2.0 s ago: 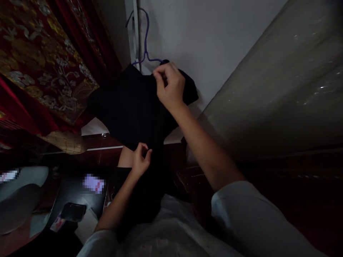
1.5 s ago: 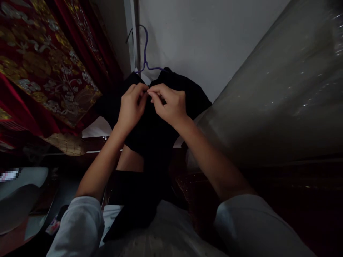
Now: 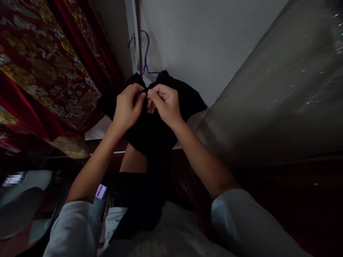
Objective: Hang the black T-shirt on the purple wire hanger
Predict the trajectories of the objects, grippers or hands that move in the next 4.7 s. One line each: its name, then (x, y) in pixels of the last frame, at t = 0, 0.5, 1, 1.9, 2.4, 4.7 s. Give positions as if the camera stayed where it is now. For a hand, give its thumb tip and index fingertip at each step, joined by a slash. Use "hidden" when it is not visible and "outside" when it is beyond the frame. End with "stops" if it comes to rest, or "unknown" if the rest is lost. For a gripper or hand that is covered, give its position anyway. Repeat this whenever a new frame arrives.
black T-shirt: (152, 131) (140, 131) (170, 121) (156, 142) (155, 142) (129, 161)
purple wire hanger: (145, 69) (145, 69) (145, 69) (145, 69) (153, 66) (114, 69)
right hand: (148, 88)/(148, 97) (145, 111)/(147, 118) (162, 133)/(168, 141) (170, 78)/(165, 85) (174, 94)/(183, 101) (133, 177)/(127, 156)

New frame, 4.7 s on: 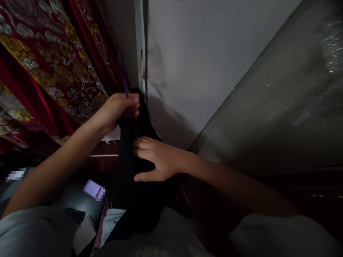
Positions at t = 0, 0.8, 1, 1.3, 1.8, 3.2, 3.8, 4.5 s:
black T-shirt: (134, 161) (149, 134) (152, 127) (159, 141) (147, 132) (146, 133) (154, 134) (154, 130)
purple wire hanger: (124, 77) (128, 69) (141, 55) (142, 81) stops
left hand: (136, 95)/(141, 101) (104, 102)/(94, 85) (134, 121)/(134, 110) (144, 144)/(141, 148) (149, 153)/(139, 143) (148, 152)/(149, 153) (146, 110)/(145, 100) (117, 134)/(124, 139)
right hand: (137, 175)/(132, 156) (186, 67)/(185, 80) (207, 70)/(199, 82) (200, 102)/(208, 96) (146, 148)/(149, 149) (151, 132)/(150, 134) (149, 92)/(152, 102) (151, 141)/(152, 147)

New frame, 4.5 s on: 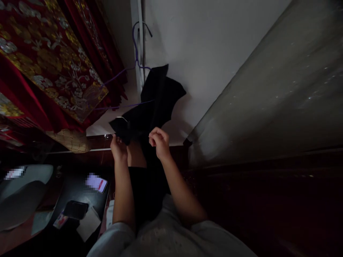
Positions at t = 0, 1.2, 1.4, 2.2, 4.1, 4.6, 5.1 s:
black T-shirt: (153, 120) (166, 144) (166, 133) (158, 136) (141, 160) (141, 160) (150, 114)
purple wire hanger: (137, 66) (137, 66) (137, 66) (147, 63) (107, 97) (128, 108) (151, 41)
left hand: (115, 127)/(123, 131) (160, 133)/(161, 126) (145, 128)/(141, 131) (119, 117)/(114, 121) (119, 94)/(126, 96) (149, 109)/(152, 96) (121, 114)/(126, 106)
right hand: (150, 132)/(152, 138) (158, 98)/(155, 95) (173, 77)/(170, 80) (168, 95)/(180, 98) (153, 120)/(146, 107) (156, 118)/(157, 102) (175, 88)/(187, 62)

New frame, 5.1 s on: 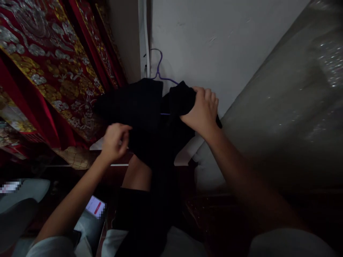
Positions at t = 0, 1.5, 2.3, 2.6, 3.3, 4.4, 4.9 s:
black T-shirt: (155, 136) (155, 143) (157, 146) (163, 150) (149, 137) (161, 208) (164, 177)
purple wire hanger: (158, 76) (154, 92) stops
left hand: (128, 135)/(133, 128) (152, 164)/(155, 162) (157, 164)/(158, 165) (153, 133)/(154, 124) (115, 142)/(118, 146) (166, 175)/(169, 178) (143, 161)/(145, 162)
right hand: (179, 112)/(190, 91) (152, 162)/(156, 167) (159, 118)/(158, 121) (161, 117)/(161, 121) (151, 147)/(151, 152) (166, 171)/(166, 162) (180, 135)/(189, 133)

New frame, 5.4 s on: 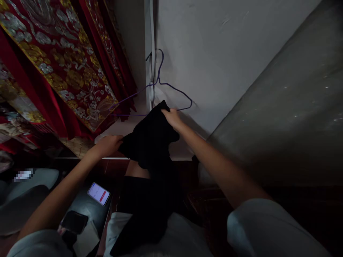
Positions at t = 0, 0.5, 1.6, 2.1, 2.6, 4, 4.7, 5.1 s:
black T-shirt: (153, 151) (163, 148) (175, 134) (170, 138) (178, 130) (161, 125) (165, 137) (155, 134)
purple wire hanger: (159, 82) (171, 75) (159, 77) (162, 77) (162, 44) hidden (151, 81) (151, 81)
left hand: (122, 141)/(122, 145) (125, 120)/(126, 121) (146, 94)/(147, 90) (124, 104)/(126, 105) (137, 74)/(146, 74) (125, 124)/(136, 108) (153, 143)/(149, 146) (147, 148)/(143, 145)
right hand: (160, 109)/(163, 115) (185, 109)/(193, 114) unknown

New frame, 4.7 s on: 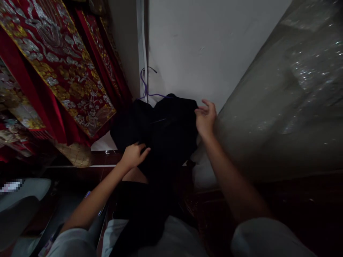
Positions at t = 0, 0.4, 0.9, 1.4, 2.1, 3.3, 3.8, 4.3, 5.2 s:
black T-shirt: (159, 143) (150, 140) (150, 143) (150, 143) (154, 141) (159, 144) (155, 180) (150, 162) (151, 155)
left hand: (149, 148)/(145, 152) (142, 154)/(139, 151) (146, 157)/(143, 152) (148, 159)/(150, 162) (157, 156)/(157, 158) (130, 149)/(132, 152) (152, 146)/(156, 143) (135, 150)/(128, 154) (126, 116)/(134, 105)
right hand: (195, 108)/(199, 103) (144, 155)/(145, 154) (149, 155)/(150, 157) (150, 156)/(150, 159) (152, 109)/(151, 112) (157, 156)/(158, 161) (153, 153)/(152, 156) (156, 119)/(155, 121) (170, 126)/(167, 121)

